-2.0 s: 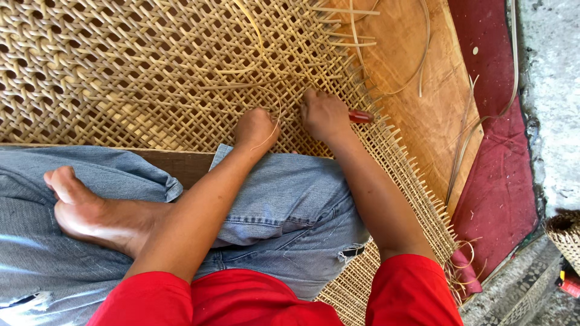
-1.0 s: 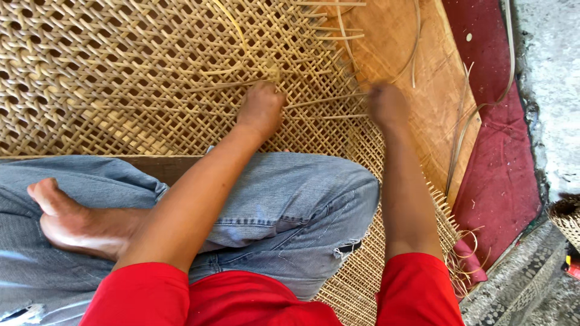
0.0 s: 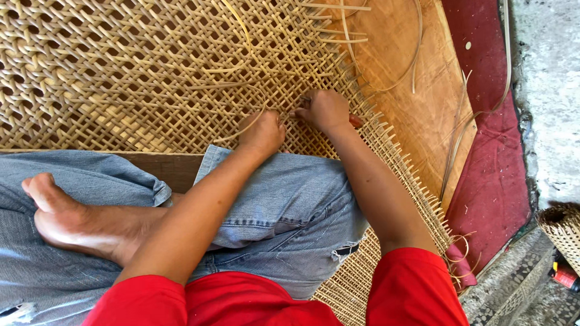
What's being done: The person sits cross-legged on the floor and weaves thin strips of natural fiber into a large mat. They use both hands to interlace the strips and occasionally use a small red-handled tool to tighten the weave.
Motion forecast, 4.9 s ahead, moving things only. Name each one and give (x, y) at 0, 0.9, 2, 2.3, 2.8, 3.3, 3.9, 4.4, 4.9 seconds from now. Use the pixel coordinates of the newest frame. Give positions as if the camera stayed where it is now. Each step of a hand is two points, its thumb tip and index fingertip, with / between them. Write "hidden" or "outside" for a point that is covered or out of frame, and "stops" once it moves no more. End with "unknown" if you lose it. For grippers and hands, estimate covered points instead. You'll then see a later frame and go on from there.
red-handled tool: (354, 120) (363, 113) hidden hidden (372, 123) (381, 120) (374, 129) (381, 130) (381, 124)
thin natural fiber weaving strip: (288, 113) (273, 112) (363, 103) (319, 111) (313, 111) (314, 109) (324, 110) (315, 115) (314, 111)
left hand: (282, 126)/(275, 130) (284, 126)/(279, 129) (336, 123)/(343, 100) (310, 119)/(308, 113) (302, 123)/(304, 125) (303, 122)/(303, 125) (316, 114)/(314, 114) (302, 117)/(299, 118) (301, 120)/(299, 120)
right hand: (297, 109)/(307, 107) (303, 105)/(316, 101) (390, 86)/(393, 87) (321, 114)/(322, 112) (313, 109)/(327, 108) (326, 109)/(332, 105) (330, 109)/(331, 104) (327, 104)/(335, 105) (328, 113)/(332, 117)

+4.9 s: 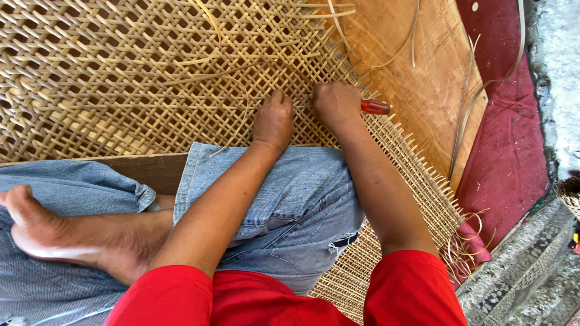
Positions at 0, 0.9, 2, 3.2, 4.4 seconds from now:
red-handled tool: (373, 107) hidden hidden hidden (396, 115)
thin natural fiber weaving strip: (301, 98) (338, 91) (313, 101) (320, 113) (327, 109)
left hand: (288, 109)/(286, 108) (307, 96)/(306, 97) (304, 112)/(301, 108) (316, 119)/(308, 122) (319, 122)/(313, 126)
right hand: (316, 99)/(321, 103) (365, 83)/(370, 89) (318, 100)/(319, 100) (323, 113)/(327, 114) (343, 108)/(346, 108)

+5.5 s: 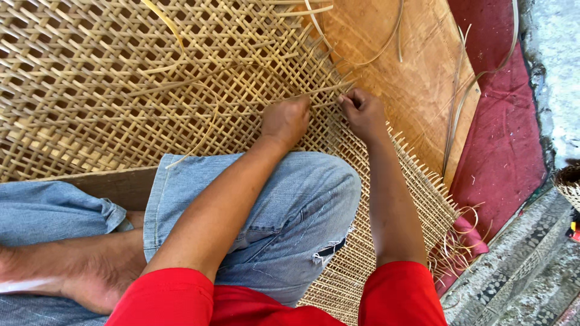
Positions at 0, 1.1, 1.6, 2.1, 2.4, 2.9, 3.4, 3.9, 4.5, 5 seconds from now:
red-handled tool: hidden (382, 127) (393, 130) (395, 107) (394, 124) hidden hidden hidden hidden hidden
left hand: (308, 109)/(307, 109) (315, 115)/(313, 117) (319, 116)/(310, 112) (317, 116)/(310, 112) (323, 108)/(315, 98) (316, 107)/(313, 103) (316, 108)/(312, 107) (313, 102)/(322, 94) (294, 106)/(297, 101) (305, 101)/(318, 93)
right hand: (337, 103)/(338, 107) (319, 110)/(337, 111) (337, 110)/(345, 108) (335, 106)/(338, 103) (337, 106)/(343, 106) (331, 104)/(336, 104) (340, 95)/(345, 98) (337, 101)/(341, 106) (336, 100)/(340, 105) (329, 104)/(327, 100)

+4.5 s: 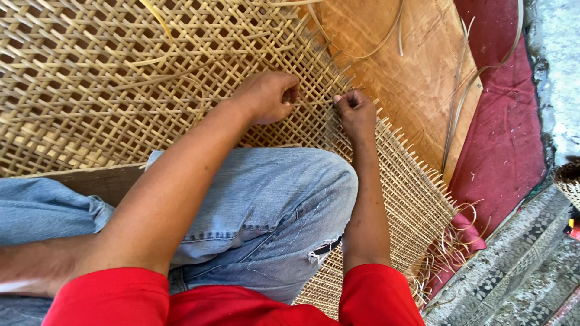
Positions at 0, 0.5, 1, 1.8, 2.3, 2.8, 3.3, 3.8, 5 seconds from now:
red-handled tool: hidden hidden hidden (351, 121) (342, 137) (333, 152) (331, 142) (332, 141) hidden
thin natural fiber weaving strip: (317, 101) (320, 97) (326, 101) (246, 114) (286, 110) (283, 108) (303, 104) (295, 103) (292, 107)
left hand: (289, 105)/(292, 101) (301, 99)/(314, 92) (299, 100)/(311, 94) (212, 146)/(215, 132) (260, 128)/(276, 102) (273, 110)/(269, 108) (296, 110)/(300, 110) (286, 109)/(274, 119) (279, 112)/(275, 118)
right hand: (332, 99)/(337, 103) (326, 103)/(323, 99) (333, 104)/(335, 100) (284, 102)/(284, 98) (302, 119)/(305, 119) (290, 124)/(290, 121) (308, 94)/(302, 92) (304, 99)/(300, 93) (298, 117)/(294, 96)

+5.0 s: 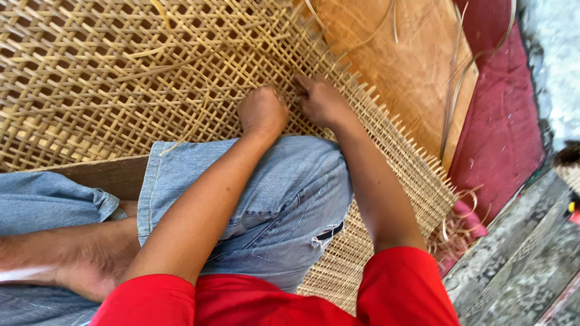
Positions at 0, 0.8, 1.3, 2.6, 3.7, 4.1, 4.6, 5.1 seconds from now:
red-handled tool: hidden hidden hidden hidden hidden (385, 102) (400, 106) (402, 77)
thin natural fiber weaving strip: (292, 92) (323, 71) (303, 91) (323, 74) (323, 83) (321, 84) (331, 87) (330, 88)
left hand: (280, 98)/(275, 105) (294, 81)/(296, 66) (296, 103)/(290, 105) (302, 79)/(300, 81) (317, 90)/(313, 92) (309, 99)/(313, 94) (318, 88)/(312, 90) (315, 90)/(313, 92)
right hand: (299, 102)/(294, 81) (352, 62)/(353, 73) (308, 91)/(310, 92) (338, 65)/(345, 72) (325, 82)/(330, 82) (317, 84)/(344, 84) (341, 61)/(352, 79) (344, 74)/(347, 72)

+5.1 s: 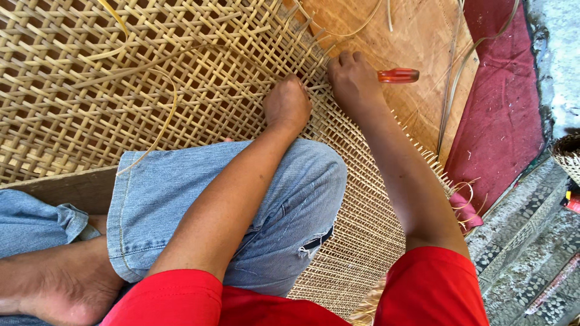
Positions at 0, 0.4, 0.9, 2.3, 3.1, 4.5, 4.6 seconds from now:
red-handled tool: (396, 76) (390, 73) (386, 77) (393, 82) (382, 104) hidden hidden
thin natural fiber weaving strip: (318, 88) (315, 88) (317, 89) (316, 89) (319, 88) (334, 79) (337, 76)
left hand: (302, 90)/(300, 93) (300, 90)/(298, 92) (308, 91)/(301, 95) (307, 86)/(300, 91) (307, 87)/(305, 87) (325, 77)/(323, 82) (333, 80)/(324, 80)
right hand: (332, 72)/(336, 70) (320, 76)/(329, 70) (320, 75)/(328, 77) (335, 80)/(331, 76) (324, 83)/(329, 83) (341, 79)/(337, 80) (345, 76)/(341, 76)

